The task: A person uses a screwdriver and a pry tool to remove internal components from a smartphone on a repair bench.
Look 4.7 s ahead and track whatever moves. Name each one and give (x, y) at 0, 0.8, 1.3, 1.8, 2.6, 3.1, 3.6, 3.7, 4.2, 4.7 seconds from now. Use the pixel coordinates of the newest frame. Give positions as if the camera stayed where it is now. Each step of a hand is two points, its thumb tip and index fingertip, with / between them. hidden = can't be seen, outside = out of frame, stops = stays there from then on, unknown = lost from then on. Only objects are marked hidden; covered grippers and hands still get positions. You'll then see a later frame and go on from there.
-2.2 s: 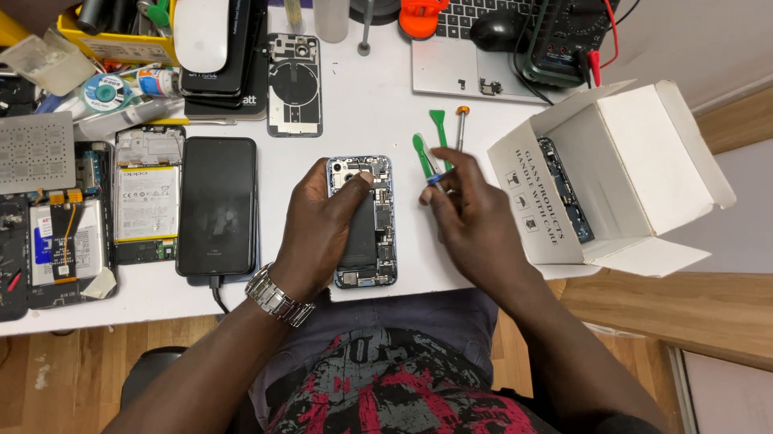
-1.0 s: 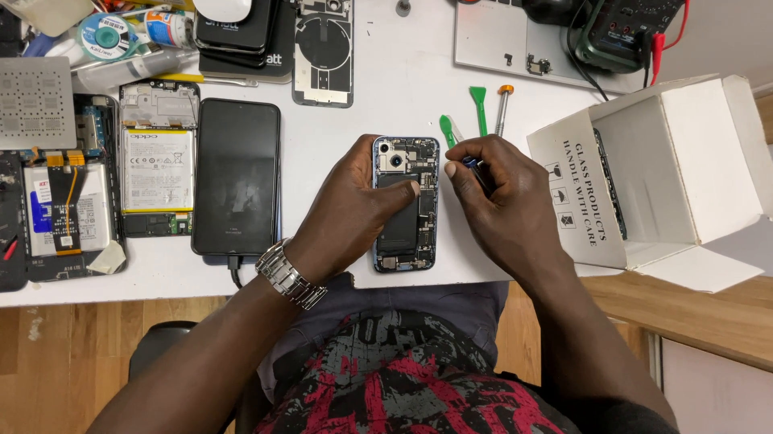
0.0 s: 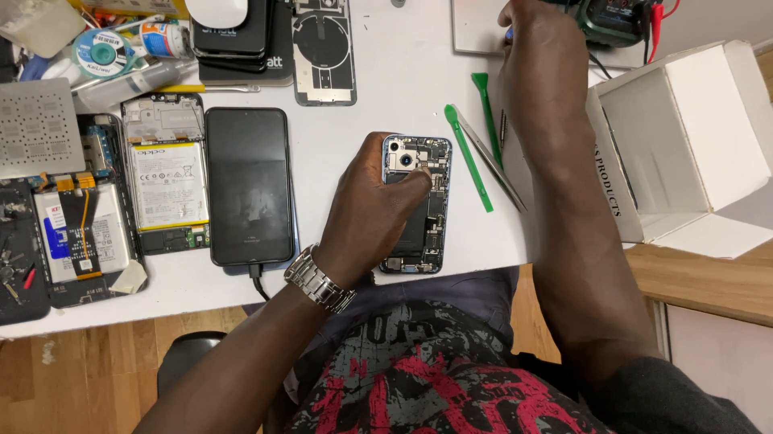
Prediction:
opened blue smartphone: (414, 205) (423, 209) (423, 205) (423, 204) (423, 223) (443, 182) (452, 119) (453, 115) (453, 120) (467, 119)
blue-capped screwdriver: (508, 39) (488, 148) (488, 149) (484, 174) (584, 259) (734, 386) (537, 206) (525, 204) hidden hidden
small phone component: (485, 81) (436, 154) (439, 151) (435, 153) hidden hidden hidden hidden hidden hidden
left hand: (423, 171)/(411, 167) (433, 167)/(436, 153) (433, 159)/(435, 161) (425, 174)/(418, 131) (412, 158)/(405, 160) (391, 156)/(394, 116) (456, 203)/(405, 127) (450, 203)/(410, 123) (459, 195)/(416, 119) (469, 194)/(443, 120)
right hand: (526, 43)/(507, 21) (442, 149)/(475, 115) (452, 149)/(446, 149) (444, 157)/(447, 152) (515, 246)/(521, 298) (580, 357)/(597, 376) (488, 193)/(485, 185) (479, 192)/(480, 183) (474, 194)/(480, 187) (469, 203)/(462, 194)

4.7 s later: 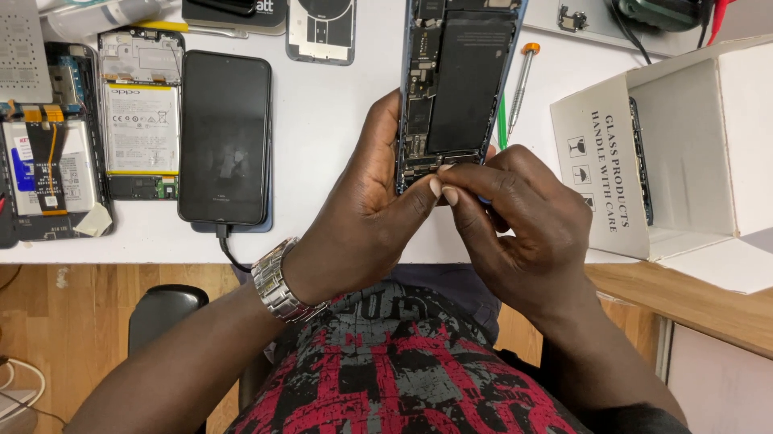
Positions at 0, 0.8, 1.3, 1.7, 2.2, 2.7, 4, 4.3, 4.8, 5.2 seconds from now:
opened blue smartphone: (457, 84) (484, 85) (485, 88) (491, 94) (480, 95) (472, 96) (472, 103) (438, 81) (467, 121) (450, 161)
blue-capped screwdriver: hidden (519, 215) (523, 185) (523, 187) (519, 192) (510, 182) (501, 177) (508, 158) (579, 131) (561, 121)
left hand: (444, 174)/(434, 84) (447, 183)/(451, 92) (440, 182)/(442, 96) (444, 192)/(445, 106) (436, 188)/(436, 106) (432, 178)/(434, 103) (426, 181)/(418, 108) (414, 159)/(395, 70) (451, 178)/(447, 89) (425, 166)/(444, 117)
right hand: (450, 185)/(444, 173) (476, 190)/(498, 184) (459, 183)/(527, 135) (460, 185)/(532, 136) (449, 188)/(524, 144) (443, 178)/(510, 149) (439, 177)/(513, 136) (467, 150)/(502, 106) (544, 113)/(583, 77) (529, 111)/(518, 101)

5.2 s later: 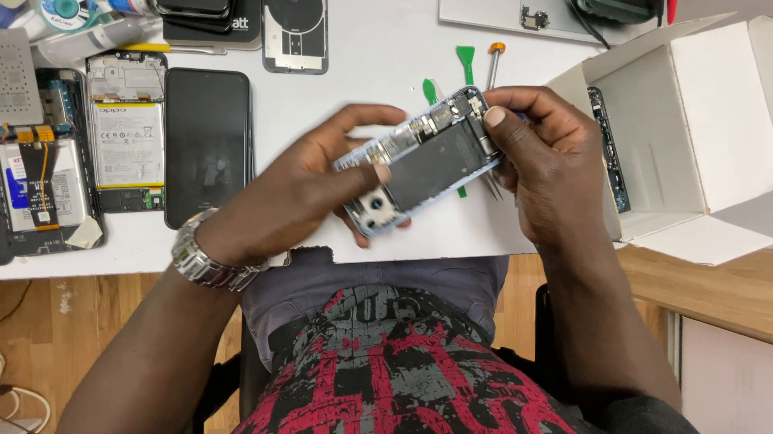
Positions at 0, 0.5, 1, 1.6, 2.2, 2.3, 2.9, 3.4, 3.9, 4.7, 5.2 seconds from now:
opened blue smartphone: (419, 163) (339, 113) (368, 176) (389, 202) (390, 205) (390, 205) (383, 196) (421, 169) (392, 151) stops
blue-capped screwdriver: (522, 119) (427, 174) (460, 158) (449, 172) (448, 167) (449, 166) (447, 164) (478, 203) (455, 163) (449, 170) (451, 171)
left hand: (391, 168)/(410, 121) (282, 59)/(280, 42) (390, 152)/(364, 108) (397, 160)/(395, 141) (405, 167)/(396, 142) (401, 168)/(392, 142) (400, 154)/(401, 145) (427, 206)/(432, 138) (415, 180)/(401, 124) (407, 179)/(393, 120) (403, 173)/(384, 114)
right hand: (491, 111)/(481, 103) (404, 186)/(409, 141) (431, 159)/(425, 138) (419, 169)/(427, 166) (420, 164)/(428, 166) (422, 164)/(427, 166) (419, 159)/(426, 164) (460, 126)/(461, 127) (426, 163)/(429, 128) (425, 171)/(429, 131) (428, 167)/(426, 135)

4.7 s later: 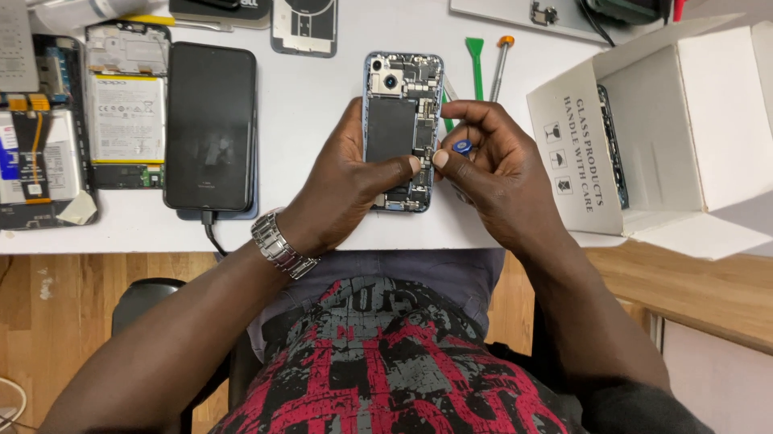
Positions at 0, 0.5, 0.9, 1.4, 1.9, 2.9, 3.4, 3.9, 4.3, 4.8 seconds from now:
opened blue smartphone: (402, 133) (399, 131) (400, 126) (406, 129) (392, 120) (381, 113) (401, 117) (409, 128) stops
blue-capped screwdriver: (461, 153) (463, 154) (468, 153) (477, 115) (477, 162) (471, 214) (503, 172) (488, 166) (516, 159) (473, 154)
left hand: (420, 159)/(405, 102) (416, 153)/(396, 95) (416, 142)/(396, 89) (427, 140)/(407, 92) (403, 124)/(395, 96) (399, 124)/(376, 84) (408, 131)/(404, 82) (412, 144)/(411, 88) (420, 141)/(410, 97) (424, 151)/(408, 99)
right hand: (437, 153)/(442, 113) (440, 150)/(439, 118) (450, 132)/(442, 108) (470, 113)/(450, 98) (460, 166)/(465, 152) (441, 204)/(448, 192) (484, 167)/(485, 150) (468, 172)/(478, 125) (490, 161)/(502, 133) (440, 156)/(451, 124)

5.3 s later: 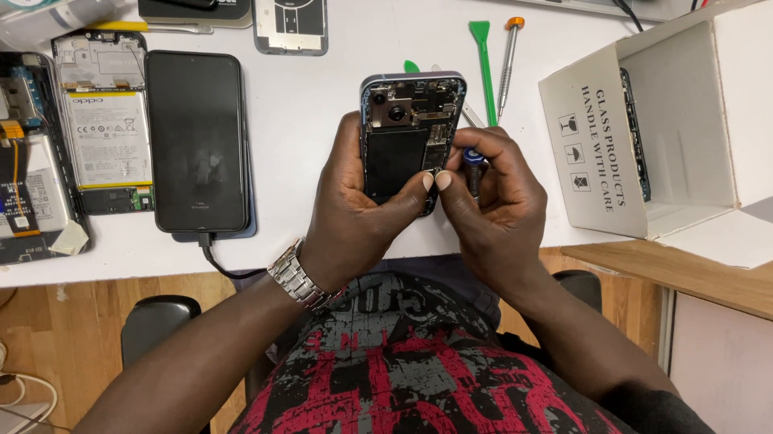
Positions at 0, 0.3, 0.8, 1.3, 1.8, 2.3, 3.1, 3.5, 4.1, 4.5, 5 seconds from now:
opened blue smartphone: (408, 142) (408, 143) (405, 147) (408, 149) (409, 151) (388, 138) (380, 170) (382, 174) (374, 173) (374, 155) (390, 137)
blue-capped screwdriver: (473, 172) (463, 170) (463, 177) (464, 180) (465, 184) (500, 196) (491, 231) (495, 228) (493, 231) (506, 220) (602, 289)
left hand: (429, 176)/(405, 118) (429, 174)/(408, 119) (427, 176)/(406, 129) (434, 181)/(408, 128) (431, 185)/(404, 138) (432, 177)/(392, 113) (428, 197)/(379, 150) (428, 201)/(381, 155) (422, 198)/(371, 151) (429, 185)/(381, 129) (444, 176)/(407, 124)
right hand: (445, 170)/(454, 137) (443, 170)/(448, 135) (445, 175)/(444, 139) (443, 175)/(441, 148) (442, 176)/(443, 150) (466, 189)/(480, 174) (452, 207)/(443, 184) (455, 205)/(442, 192) (455, 209)/(454, 193) (471, 203)/(461, 188) (592, 285)/(518, 278)

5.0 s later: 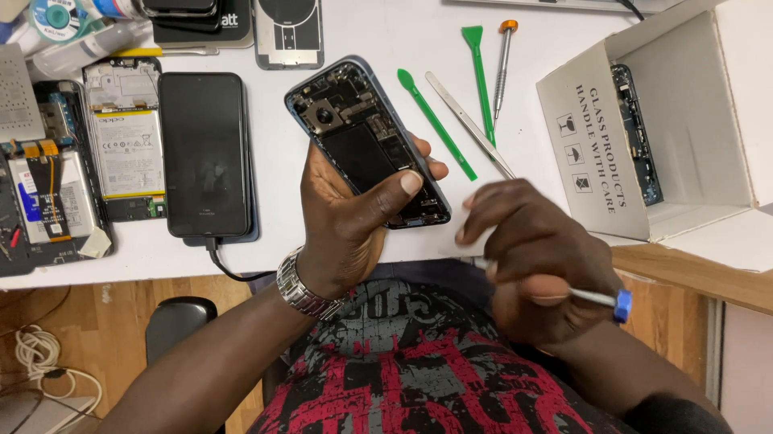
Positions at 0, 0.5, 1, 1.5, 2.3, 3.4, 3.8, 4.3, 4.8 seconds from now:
opened blue smartphone: (366, 142) (368, 148) (360, 155) (355, 158) (359, 155) (374, 182) (386, 146) (384, 154) (404, 149)
blue-capped screwdriver: (568, 291) (508, 266) (505, 277) (504, 283) (504, 273) (503, 248) (500, 224) (496, 220) (491, 182)
left hand: (418, 179)/(385, 129) (425, 190)/(406, 133) (425, 201)/(412, 156) (425, 203)/(410, 159) (429, 198)/(409, 151) (436, 203)/(375, 158) (439, 183)/(379, 107) (434, 180)/(388, 117) (427, 185)/(410, 123)
right hand: (549, 285)/(492, 279) (459, 237)/(441, 196) (454, 251)/(436, 200) (453, 258)/(437, 206) (455, 252)/(438, 200) (452, 210)/(448, 187) (456, 191)/(450, 163) (451, 194)/(444, 175) (447, 184)/(448, 166)

